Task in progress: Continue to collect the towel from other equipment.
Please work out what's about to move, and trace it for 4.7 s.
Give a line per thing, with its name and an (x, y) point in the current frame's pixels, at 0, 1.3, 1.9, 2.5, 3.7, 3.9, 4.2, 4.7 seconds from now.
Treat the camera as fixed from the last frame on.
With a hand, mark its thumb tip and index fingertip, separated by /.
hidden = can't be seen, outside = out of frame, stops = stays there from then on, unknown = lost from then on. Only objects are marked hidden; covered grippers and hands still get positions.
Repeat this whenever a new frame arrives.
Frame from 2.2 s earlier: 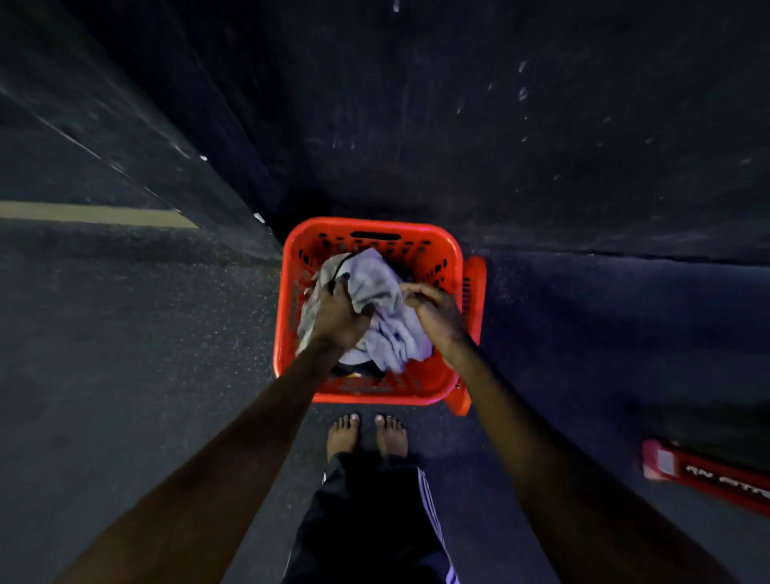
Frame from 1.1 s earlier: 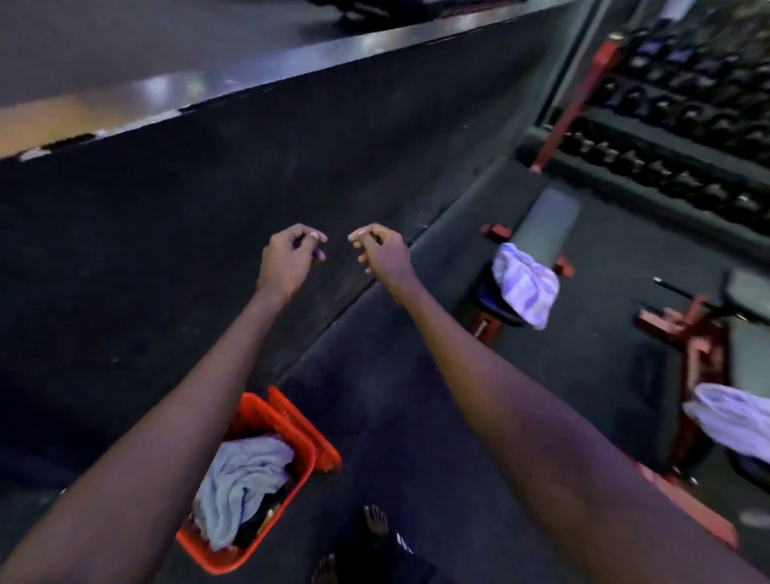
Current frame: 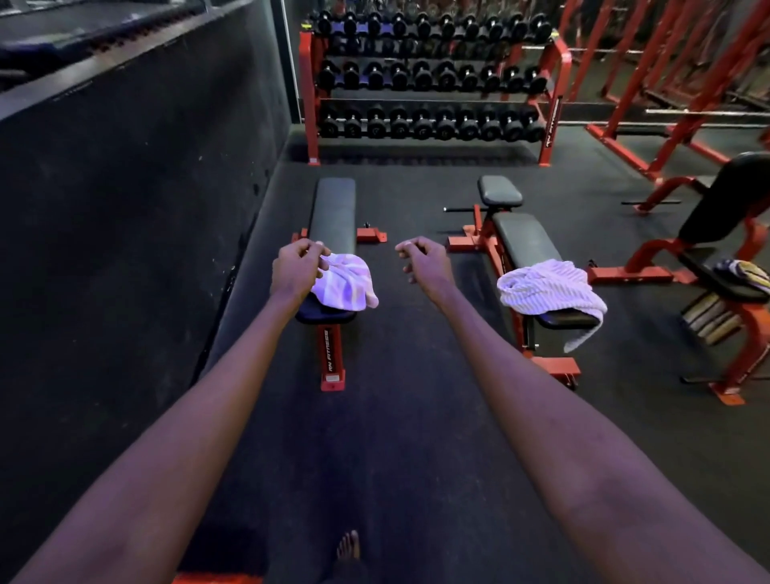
lilac towel with wide white stripes: (344, 282) (344, 282) (331, 276) (357, 265) (559, 284) (570, 286) (583, 299) (581, 319)
left hand: (318, 247)/(328, 259) (285, 200)/(291, 202) (301, 231)/(306, 232) (350, 207)/(355, 209) (551, 213)/(545, 220) (565, 225)/(559, 233) (574, 254)/(571, 249) (555, 298)/(567, 279)
right hand: (409, 249)/(399, 252) (332, 225)/(331, 227) (313, 276)/(331, 266) (364, 250)/(365, 252) (581, 246)/(586, 262) (594, 253)/(602, 269) (609, 275)/(620, 287) (596, 301)/(608, 313)

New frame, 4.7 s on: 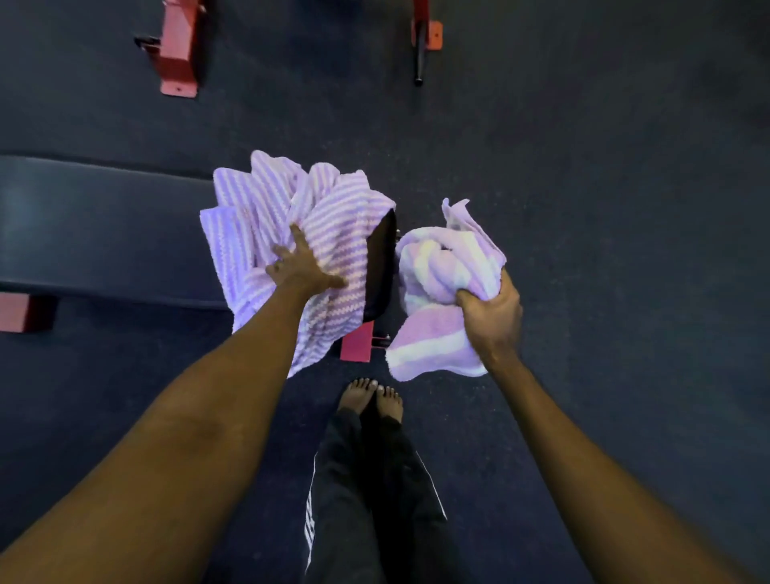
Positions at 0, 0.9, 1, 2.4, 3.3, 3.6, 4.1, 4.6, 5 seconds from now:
lilac towel with wide white stripes: (443, 295) outside outside outside hidden outside outside outside outside
lilac and white thin-striped towel: (298, 250) (623, 233) (717, 248) outside outside outside outside outside outside
left hand: (341, 286)/(288, 227) outside/(758, 160) outside outside outside outside outside outside outside
right hand: (463, 286)/(479, 261) outside outside outside unknown

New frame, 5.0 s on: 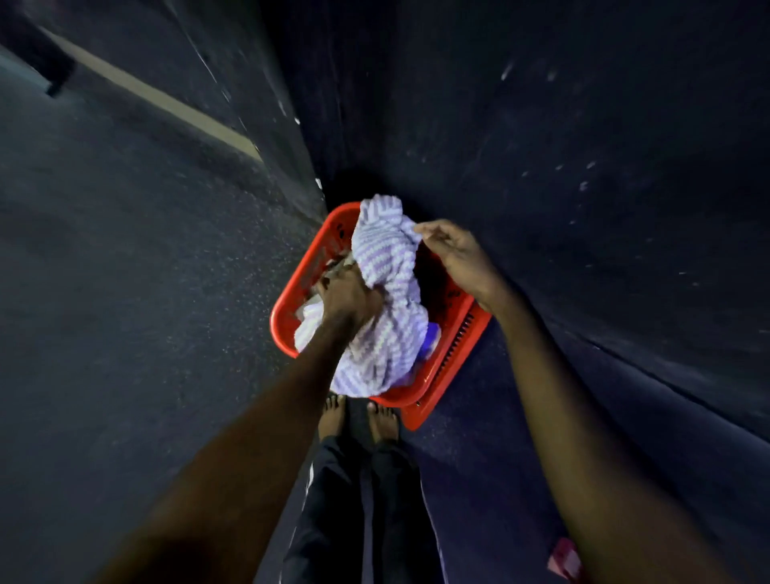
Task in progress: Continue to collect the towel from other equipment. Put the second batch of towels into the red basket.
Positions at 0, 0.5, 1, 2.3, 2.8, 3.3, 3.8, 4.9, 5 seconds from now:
lilac and white thin-striped towel: (383, 301) (386, 299) (365, 303) hidden hidden hidden hidden hidden hidden
left hand: (380, 289)/(370, 269) (385, 290)/(377, 271) (351, 256)/(343, 260) unknown
right hand: (426, 245)/(417, 239) (390, 287)/(382, 283) (381, 269)/(370, 262) unknown

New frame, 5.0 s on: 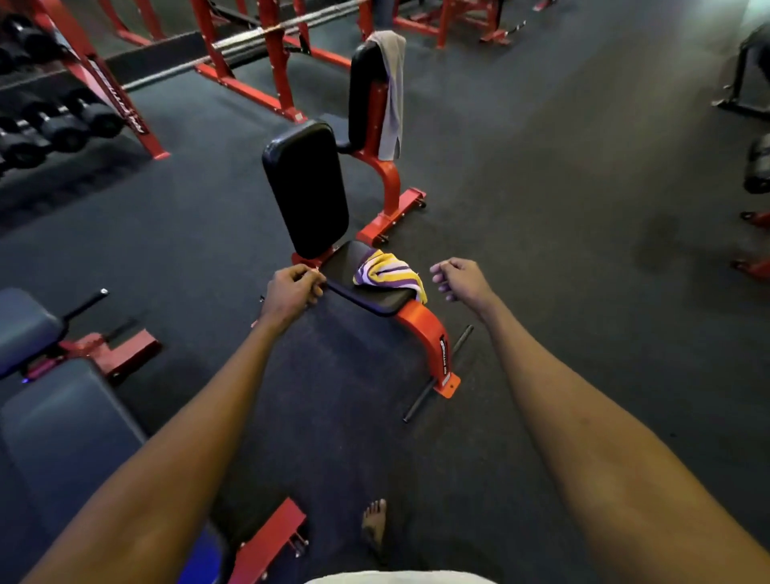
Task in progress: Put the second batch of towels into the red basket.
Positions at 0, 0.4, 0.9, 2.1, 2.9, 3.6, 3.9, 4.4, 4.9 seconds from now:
yellow, purple and white striped towel: (391, 273) (391, 273) (381, 280) (420, 265) (551, 254) (560, 181) (544, 133) (500, 100) (446, 76)
left hand: (316, 276)/(325, 285) (324, 221)/(331, 229) (335, 201)/(339, 208) (394, 178)/(399, 179) (512, 121)/(522, 143) (521, 76)/(529, 85) (505, 50)/(513, 58) (466, 44)/(474, 46) (412, 20)/(397, 26)
right hand: (444, 268)/(431, 272) (411, 228)/(400, 232) (382, 239)/(386, 239) (419, 220)/(426, 214) (592, 165)/(589, 168) (599, 83)/(602, 87) (585, 47)/(590, 50) (526, 11)/(523, 21) (463, 3)/(465, 6)

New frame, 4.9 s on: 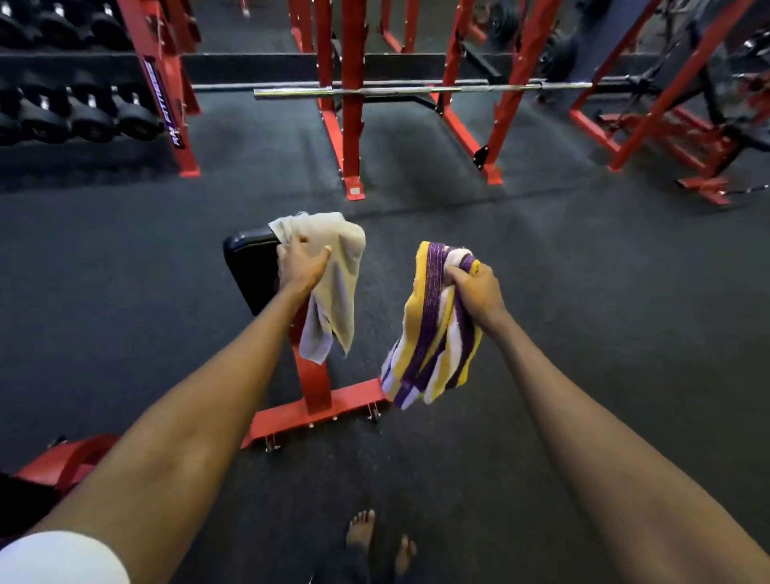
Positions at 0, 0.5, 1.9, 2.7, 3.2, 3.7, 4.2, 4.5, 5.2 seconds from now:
yellow, purple and white striped towel: (436, 323) (443, 250) (221, 582) hidden hidden hidden hidden hidden hidden
plain beige towel: (330, 275) (326, 273) outside hidden hidden hidden hidden hidden hidden
left hand: (330, 249)/(306, 241) (342, 241)/(335, 218) outside unknown
right hand: (447, 273)/(446, 285) (440, 208)/(442, 216) outside unknown

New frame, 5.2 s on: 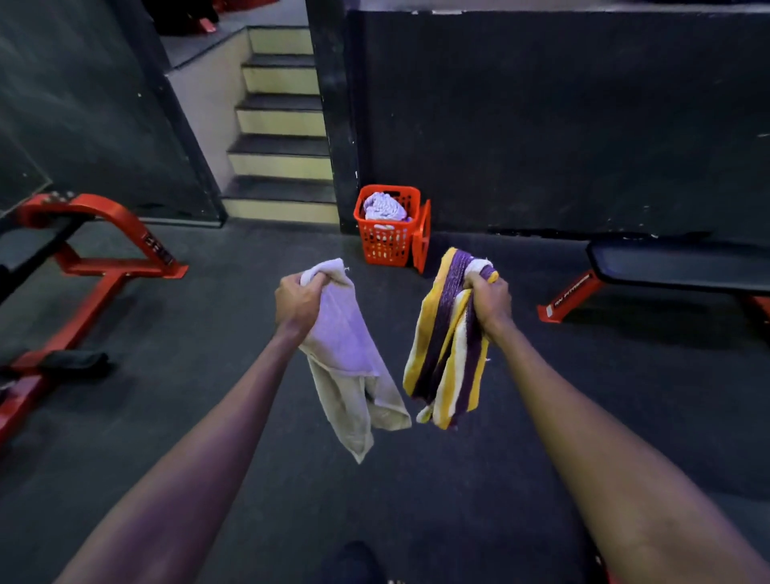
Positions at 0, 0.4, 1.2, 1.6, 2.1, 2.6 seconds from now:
yellow, purple and white striped towel: (450, 337) (436, 241) (414, 144) (388, 115) (395, 145) (401, 168)
plain beige towel: (349, 359) (354, 241) (371, 136) (356, 116) (373, 123) (388, 130)
left hand: (323, 280)/(317, 297) (346, 191)/(346, 198) (362, 112)/(363, 114) (350, 99)/(353, 96) unknown
right hand: (467, 283)/(466, 295) (441, 201)/(438, 209) (414, 116)/(413, 127) (388, 92)/(391, 101) unknown

